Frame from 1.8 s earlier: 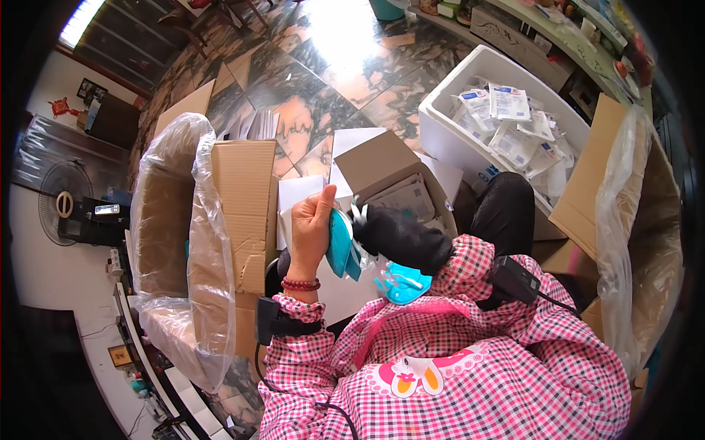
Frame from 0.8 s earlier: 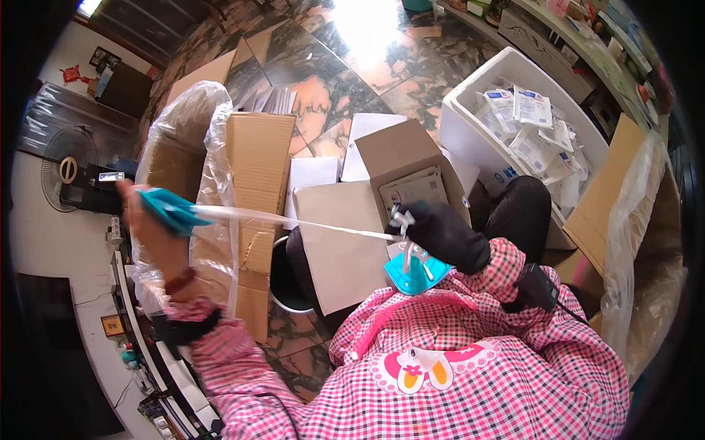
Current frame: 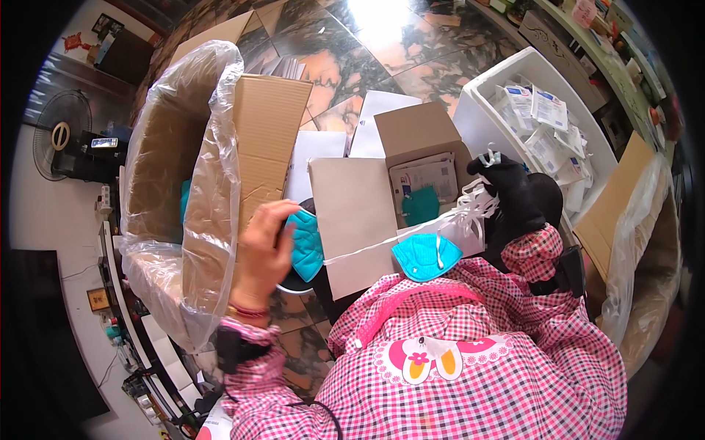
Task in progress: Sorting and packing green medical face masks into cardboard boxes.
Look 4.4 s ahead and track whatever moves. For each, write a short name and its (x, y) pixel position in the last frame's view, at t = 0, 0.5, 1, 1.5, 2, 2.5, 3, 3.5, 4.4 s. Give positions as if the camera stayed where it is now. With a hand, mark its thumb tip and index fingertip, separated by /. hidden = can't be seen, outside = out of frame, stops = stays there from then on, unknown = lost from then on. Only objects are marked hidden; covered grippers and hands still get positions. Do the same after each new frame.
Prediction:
teal face mask: (306, 244) (269, 243) (354, 228) (329, 215) (141, 192) hidden hidden hidden hidden
teal face mask: (426, 256) (426, 256) (426, 256) (426, 256) (426, 256) (439, 254) (436, 244) (424, 242) (395, 209)
bunch of white elastic straps: (476, 200) (462, 194) (379, 216) (382, 220) (453, 192) (485, 195) (477, 207) (438, 231) (449, 271)
left hand: (282, 223)/(280, 199) (278, 238)/(268, 231) (364, 217)/(360, 213) (330, 186)/(336, 200) (133, 176)/(120, 186) (413, 260)/(419, 237) (421, 263)/(426, 245) (406, 237)/(416, 227) (365, 187)/(372, 189)
right hand: (474, 158)/(463, 163) (451, 182)/(443, 178) (379, 241)/(374, 217) (384, 272)/(385, 271) (455, 188)/(446, 182) (499, 177)/(494, 178) (479, 196)/(472, 177) (432, 241)/(425, 236) (422, 263)/(426, 258)

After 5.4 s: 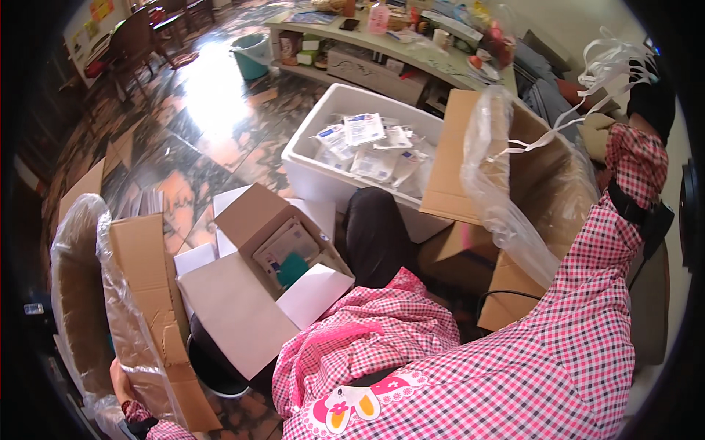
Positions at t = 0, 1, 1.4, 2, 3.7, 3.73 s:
teal face mask: (292, 268) (296, 275) (309, 283) (289, 246) (275, 293) (274, 294)
left hand: (121, 355)/(126, 354) (284, 278)/(282, 272) (292, 286)/(287, 280) (274, 249)/(280, 246) (227, 312)/(230, 324) (218, 315)/(220, 325)

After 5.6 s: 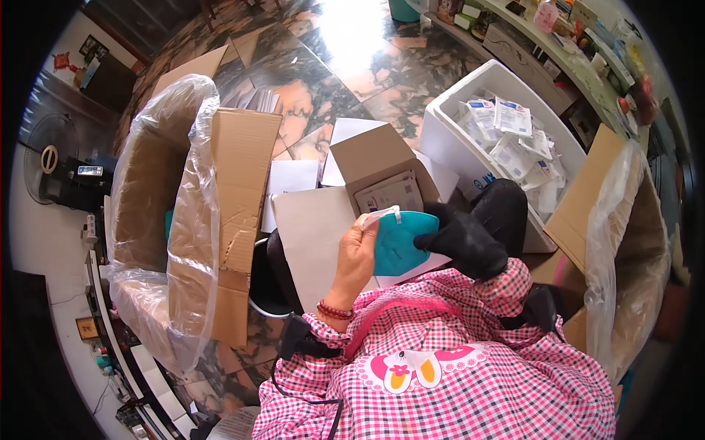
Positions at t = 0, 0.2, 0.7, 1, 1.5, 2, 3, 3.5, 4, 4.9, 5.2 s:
teal face mask: (401, 242) (403, 244) (401, 260) (406, 261) (417, 259) (407, 276) (387, 250) (382, 259) (385, 256) (390, 272) (385, 265)
white elastic mask straps: (380, 216) (384, 216) (375, 223) (370, 223) (379, 206) (393, 210) (425, 219) (397, 227) (395, 246) (415, 226) (422, 220)
left hand: (377, 222)/(386, 218) (378, 219)/(392, 217) (379, 222)/(383, 239) (386, 224)/(376, 245) (374, 214)/(365, 237) (410, 240)/(406, 239) (376, 216)/(372, 226) (383, 236)/(380, 215) (383, 233)/(383, 228) (397, 240)/(385, 244) (375, 220)/(378, 230)
right hand: (421, 238)/(424, 208) (425, 233)/(433, 195) (394, 248)/(397, 236) (403, 244)/(408, 241) (415, 242)/(411, 235) (421, 255)/(416, 252) (425, 216)/(418, 198) (398, 230)/(403, 230) (391, 228)/(388, 225) (404, 238)/(403, 234) (405, 255)/(402, 249)

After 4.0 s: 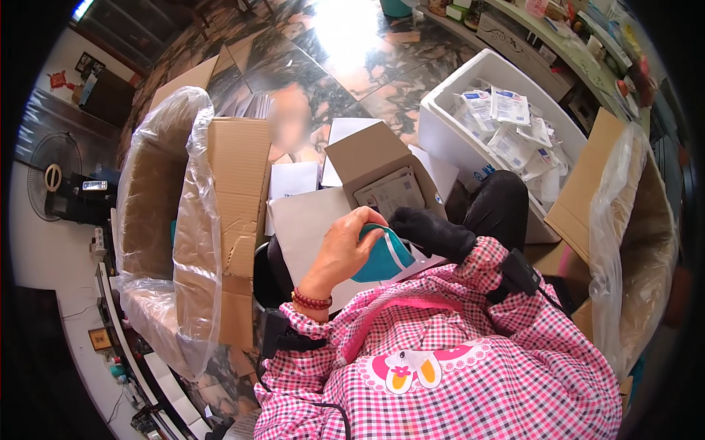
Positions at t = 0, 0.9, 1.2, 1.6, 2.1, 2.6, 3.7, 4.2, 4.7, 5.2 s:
teal face mask: (382, 254) (388, 270) (382, 263) (163, 212) hidden hidden hidden hidden hidden hidden
white elastic mask straps: (392, 244) (411, 223) (417, 216) (446, 227) (667, 173) (635, 257) hidden hidden hidden hidden
white printed mask packets: (388, 194) (388, 194) (388, 194) (388, 194) (388, 194) (388, 194) (390, 225) (381, 219) (398, 221) (392, 254)
left hand: (378, 231)/(378, 227) (393, 238)/(382, 242) (370, 219)/(373, 229) (136, 221)/(140, 216) (151, 231)/(142, 233) (300, 175)/(298, 160) (419, 293)/(421, 288) (399, 249)/(388, 248) (397, 220)/(380, 195) (388, 227)/(368, 235)
right hand: (387, 226)/(385, 223) (400, 235)/(399, 231) (402, 252)/(399, 247) (462, 216)/(461, 204) unknown

